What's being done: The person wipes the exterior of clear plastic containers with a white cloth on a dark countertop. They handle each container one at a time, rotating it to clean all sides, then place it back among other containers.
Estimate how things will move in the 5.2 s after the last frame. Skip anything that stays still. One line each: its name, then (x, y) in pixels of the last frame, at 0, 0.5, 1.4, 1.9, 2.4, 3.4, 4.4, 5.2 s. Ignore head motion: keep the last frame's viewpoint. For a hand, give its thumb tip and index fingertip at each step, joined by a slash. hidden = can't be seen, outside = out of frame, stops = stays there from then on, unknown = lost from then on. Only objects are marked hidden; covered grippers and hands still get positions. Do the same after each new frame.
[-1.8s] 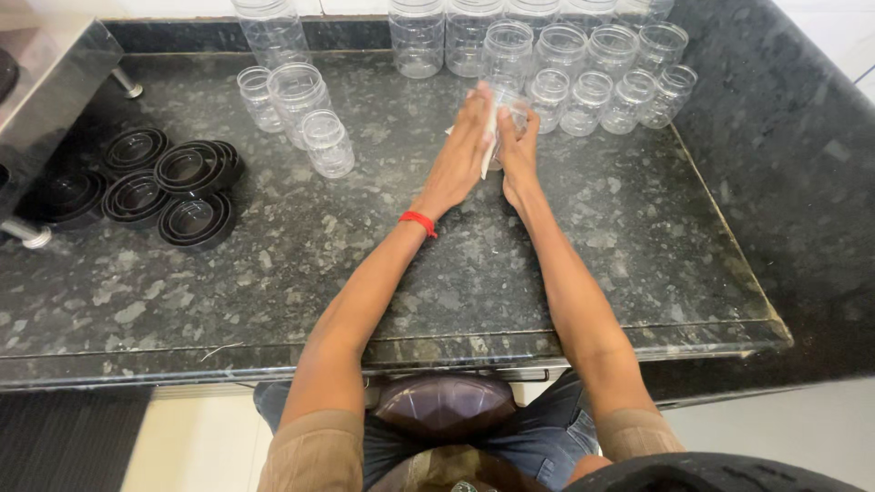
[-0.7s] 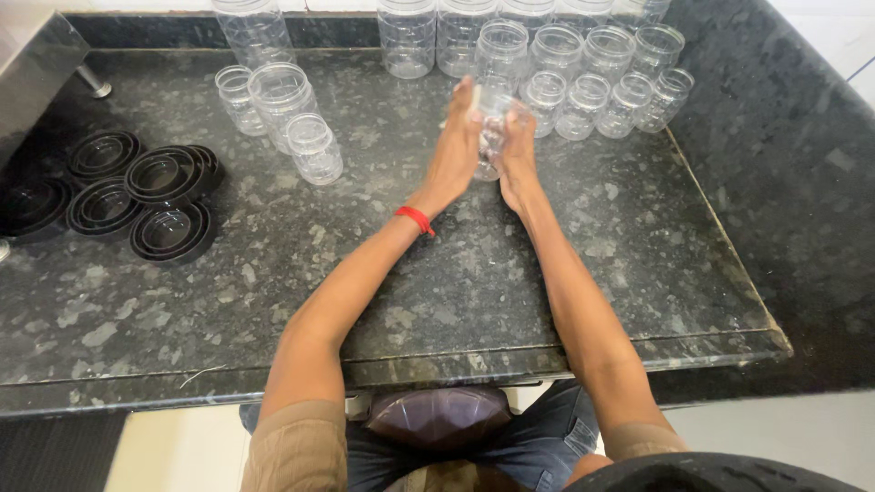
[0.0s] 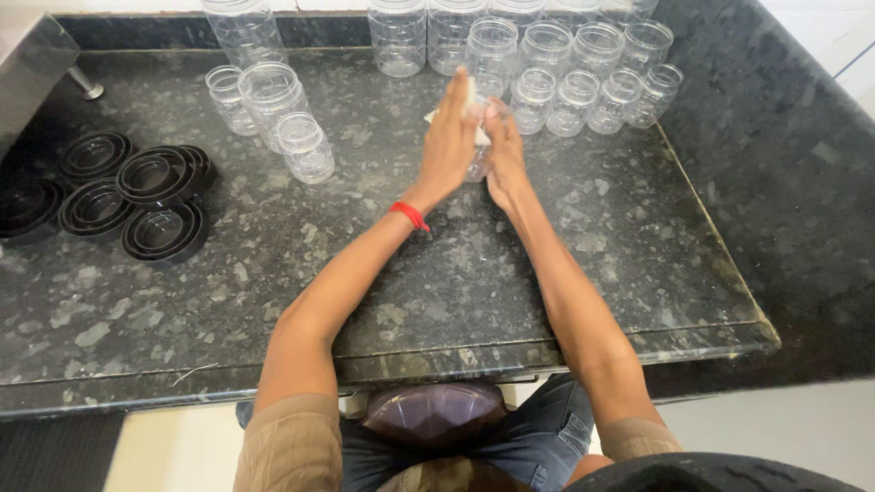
clear plastic jar: (480, 138) (487, 141) (473, 133) (494, 126) (496, 122) (511, 114) (516, 110) (503, 115)
white cloth: (469, 112) (476, 119) (455, 99) (479, 111) (476, 111) (498, 112) (500, 119) (489, 112)
left hand: (471, 102)/(458, 67) (483, 106)/(467, 67) (448, 82)/(455, 81) (472, 95)/(472, 78) (470, 96)/(484, 87) (506, 123)/(493, 72) (512, 124)/(496, 72) (492, 100)/(480, 51)
right hand: (490, 115)/(487, 101) (500, 114)/(492, 106) (489, 109)/(497, 93) (525, 104)/(512, 96) (537, 96)/(505, 92) (524, 85)/(526, 77) (543, 89)/(521, 82) (519, 94)/(517, 83)

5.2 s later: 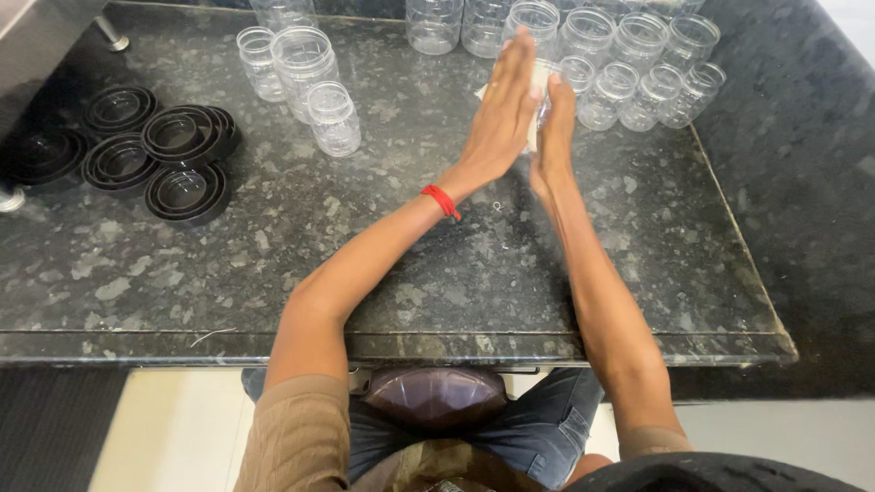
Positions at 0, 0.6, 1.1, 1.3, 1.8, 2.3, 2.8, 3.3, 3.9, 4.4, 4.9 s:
clear plastic jar: (540, 104) (527, 111) (521, 115) (549, 104) (571, 98) (554, 110) (555, 100) (564, 95) (544, 109) (557, 97) (553, 101)
white cloth: (528, 98) (504, 94) (506, 95) (535, 110) (551, 112) (533, 102) (539, 108) (542, 105) (534, 101) (541, 74) (538, 76)
left hand: (532, 87)/(526, 35) (498, 66)/(508, 63) (508, 76)/(501, 46) (550, 123)/(520, 66) (549, 125)/(547, 74) (546, 116)/(535, 64) (544, 125)/(545, 71) (541, 113)/(539, 65) (541, 96)/(541, 46) (537, 79)/(535, 31) (528, 73)/(535, 38)
right hand: (559, 83)/(555, 72) (572, 85)/(538, 71) (543, 88)/(550, 79) (574, 77)/(574, 70) (607, 77)/(582, 68) (589, 81)/(567, 77) (570, 77)/(552, 80) (601, 78)/(572, 70) (569, 81)/(571, 78) (600, 74)/(556, 60) (606, 83)/(550, 63)

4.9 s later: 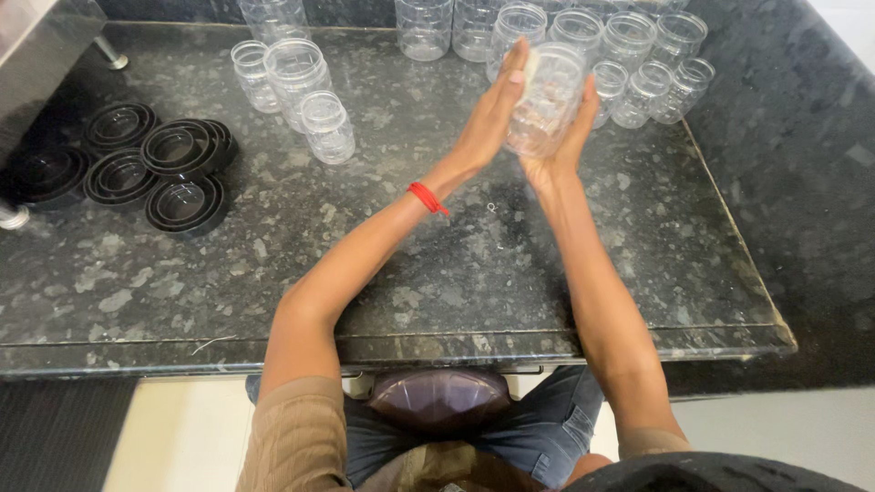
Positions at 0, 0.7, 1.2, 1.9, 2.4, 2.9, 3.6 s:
clear plastic jar: (544, 101) (542, 103) (568, 83) (524, 103) (527, 88) (533, 71) (541, 74)
white cloth: (528, 77) (527, 72) (521, 89) (509, 83) (512, 71) (501, 57) (505, 59)
left hand: (516, 75)/(523, 39) (535, 94)/(520, 28) (518, 80)/(521, 62) (521, 83)/(519, 69) (515, 73)/(516, 55) (509, 59)/(506, 59) (507, 57)/(505, 48)
right hand: (595, 82)/(540, 64) (584, 85)/(543, 75) (599, 74)/(586, 52) (528, 96)/(545, 60) (583, 73)/(520, 75) (582, 70)/(572, 52) (608, 56)/(553, 50)

